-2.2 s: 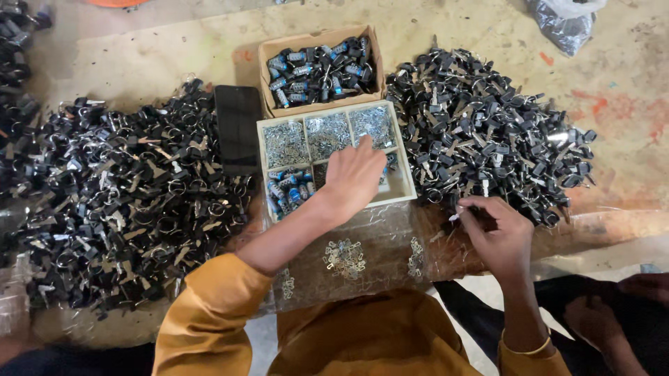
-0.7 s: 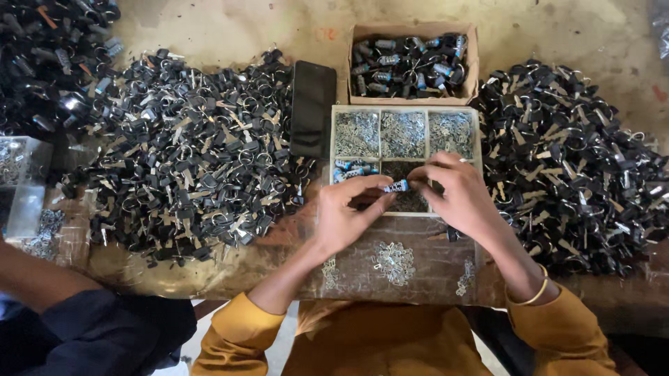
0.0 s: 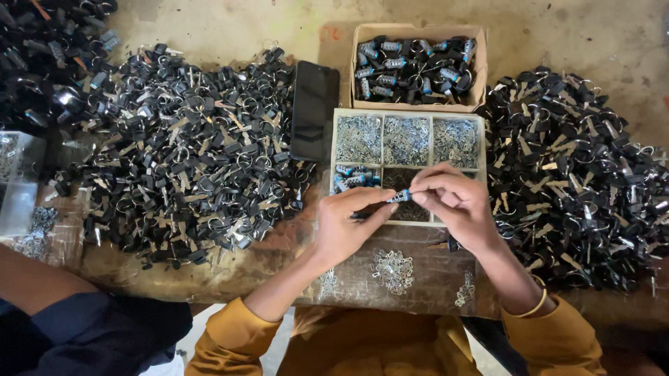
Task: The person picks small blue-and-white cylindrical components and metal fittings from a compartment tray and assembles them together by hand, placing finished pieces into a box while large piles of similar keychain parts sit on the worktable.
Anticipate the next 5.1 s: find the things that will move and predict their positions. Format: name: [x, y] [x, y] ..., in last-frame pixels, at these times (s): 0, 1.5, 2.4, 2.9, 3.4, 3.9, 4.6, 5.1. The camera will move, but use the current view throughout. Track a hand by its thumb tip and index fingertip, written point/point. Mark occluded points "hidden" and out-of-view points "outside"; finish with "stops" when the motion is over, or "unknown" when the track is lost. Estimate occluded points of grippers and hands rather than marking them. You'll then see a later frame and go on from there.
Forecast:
right hand: [416, 198]/[413, 190] [409, 201]/[404, 195] [411, 192]/[416, 185] [410, 199]/[402, 192] [408, 200]/[399, 193] [411, 197]/[413, 187] [408, 198]/[406, 188] [409, 203]/[404, 193]

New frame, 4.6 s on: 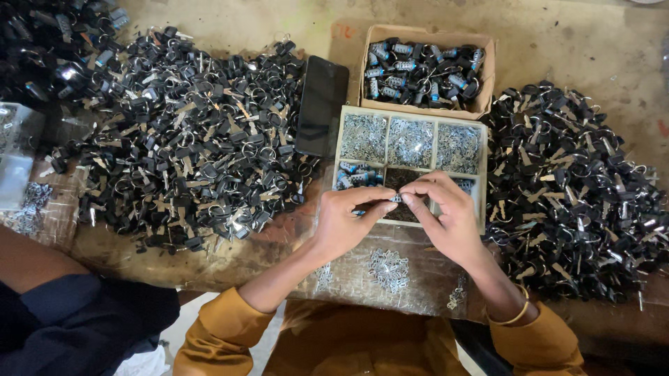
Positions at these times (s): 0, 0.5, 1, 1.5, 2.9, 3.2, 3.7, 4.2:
blue-capped metal lock cylinder: [396, 198] [396, 199] [402, 198] [402, 199] [401, 200] [399, 201] [398, 199] [373, 231]
left hand: [392, 205]/[391, 191] [392, 207]/[391, 194] [390, 206]/[390, 192] [391, 207]/[390, 194] [391, 210]/[390, 199] [391, 210]/[390, 197] [388, 209]/[387, 196] [367, 241]/[366, 224]
right hand: [407, 199]/[406, 190] [408, 205]/[404, 194] [415, 198]/[413, 192] [415, 195]/[416, 189] [415, 202]/[411, 193] [411, 205]/[407, 195] [460, 244]/[458, 233] [406, 307]/[415, 289]

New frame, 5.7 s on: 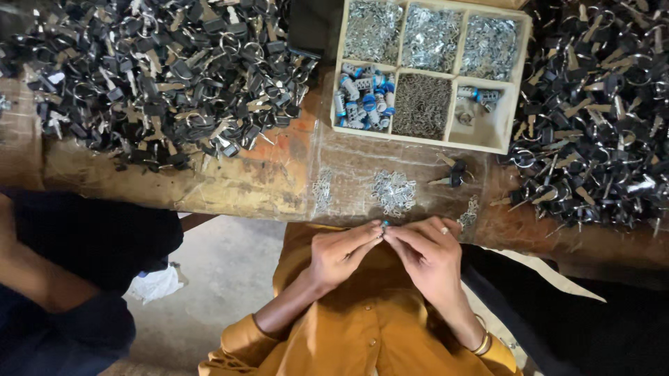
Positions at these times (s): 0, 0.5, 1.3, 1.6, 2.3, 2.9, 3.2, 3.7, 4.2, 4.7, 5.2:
blue-capped metal lock cylinder: [384, 227] [378, 228] [385, 228] [390, 231] [378, 226] [379, 224] [381, 223] [386, 223] [325, 217] [335, 220] [349, 220]
left hand: [376, 239]/[376, 227] [373, 239]/[372, 225] [379, 241]/[378, 225] [380, 245]/[380, 234] [371, 238]/[369, 224] [372, 236]/[370, 222] [374, 234]/[374, 220] [376, 235]/[378, 223] [321, 233]/[316, 222] [331, 233]/[328, 221] [345, 235]/[341, 223]
right hand: [390, 240]/[394, 228] [401, 240]/[406, 229] [395, 231]/[407, 227] [416, 233]/[419, 223] [423, 244]/[429, 233] [420, 249]/[420, 243] [400, 235]/[404, 229] [389, 234]/[397, 221] [349, 234]/[338, 207] [362, 231]/[370, 203] [383, 238]/[380, 227]

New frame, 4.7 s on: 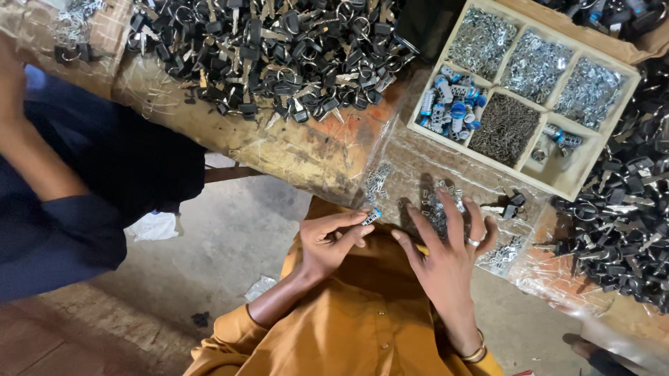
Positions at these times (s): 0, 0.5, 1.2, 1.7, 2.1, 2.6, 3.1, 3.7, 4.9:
blue-capped metal lock cylinder: [371, 216] [382, 221] [396, 225] [394, 232] [409, 237] [413, 237] [393, 227] [406, 235] [417, 264]
left hand: [363, 227]/[363, 215] [374, 234]/[374, 221] [383, 235]/[387, 227] [383, 241]/[386, 230] [398, 246]/[402, 232] [398, 246]/[401, 236] [381, 237]/[383, 227] [397, 244]/[398, 230] [409, 269]/[416, 259]
right hand: [395, 234]/[413, 210] [413, 248]/[415, 236] [395, 237]/[409, 227] [425, 253]/[427, 239] [420, 251]/[430, 244] [413, 251]/[424, 244] [415, 253]/[421, 244] [421, 249]/[429, 243] [425, 280]/[440, 261]

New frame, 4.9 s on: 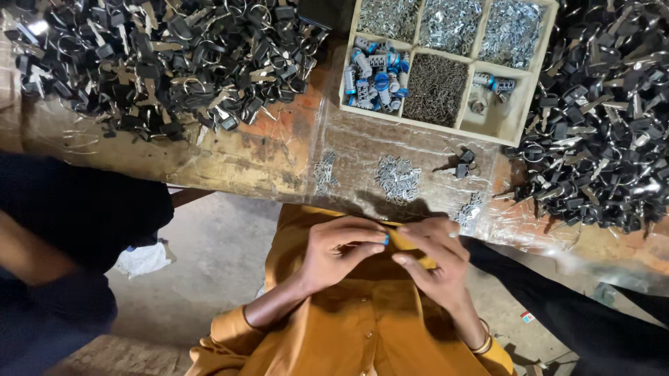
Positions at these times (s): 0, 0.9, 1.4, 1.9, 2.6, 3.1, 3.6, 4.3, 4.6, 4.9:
blue-capped metal lock cylinder: [384, 240] [383, 238] [375, 224] [379, 224] [449, 122] hidden hidden hidden hidden hidden
black-headed keys on a ring: [461, 164] [461, 164] [462, 162] [423, 227] [494, 113] hidden hidden hidden hidden hidden
blue-capped metal lock cylinder: hidden hidden hidden hidden hidden hidden hidden [376, 35] [431, 60] [445, 60]
black-headed keys on a ring: hidden hidden hidden hidden hidden hidden [527, 172] [544, 174] [480, 162] [473, 159]
left hand: [377, 247]/[380, 235] [377, 237]/[366, 230] [370, 225]/[338, 222] [375, 222]/[344, 217] [382, 251]/[361, 237] [317, 160]/[313, 159] outside [404, 41]/[405, 12] [440, 74]/[448, 53] [485, 88]/[489, 79]
right hand: [395, 253]/[405, 231] [387, 243]/[391, 228] [460, 180]/[469, 163] [416, 229]/[417, 223] [502, 130]/[479, 124] [543, 105]/[544, 85] [537, 167]/[555, 158] [558, 167]/[567, 156] [481, 172]/[494, 157] [466, 164]/[475, 151]

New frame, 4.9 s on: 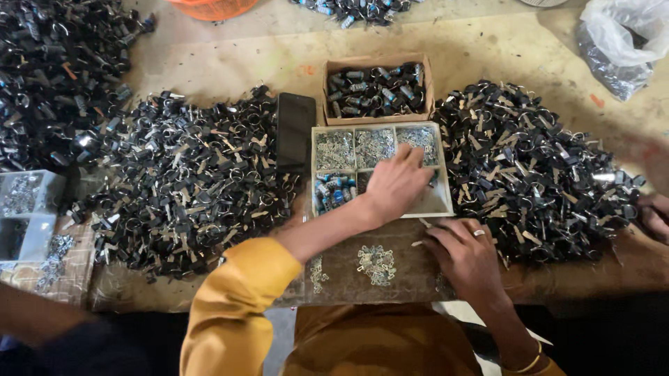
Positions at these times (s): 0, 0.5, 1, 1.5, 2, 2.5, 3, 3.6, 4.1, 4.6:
blue-capped metal lock cylinder: [379, 178] [393, 174] [407, 170] [366, 190] [374, 189] [372, 191] [371, 195] [372, 203] [373, 196] [372, 196]
left hand: [423, 186]/[422, 179] [433, 190]/[434, 183] [419, 173]/[425, 155] [361, 195]/[362, 183] [367, 198]/[372, 184] [365, 202]/[368, 187] [369, 206]/[365, 190] [371, 211]/[368, 199] [371, 207]/[368, 194] [369, 207]/[366, 194]
right hand: [429, 243]/[431, 231] [451, 198]/[453, 186] [429, 182]/[426, 169] [384, 201]/[387, 194] [384, 197]/[385, 186] [383, 200]/[383, 188] [389, 189]/[391, 185] [383, 201]/[376, 196] [391, 203]/[392, 194] [384, 195]/[380, 188]

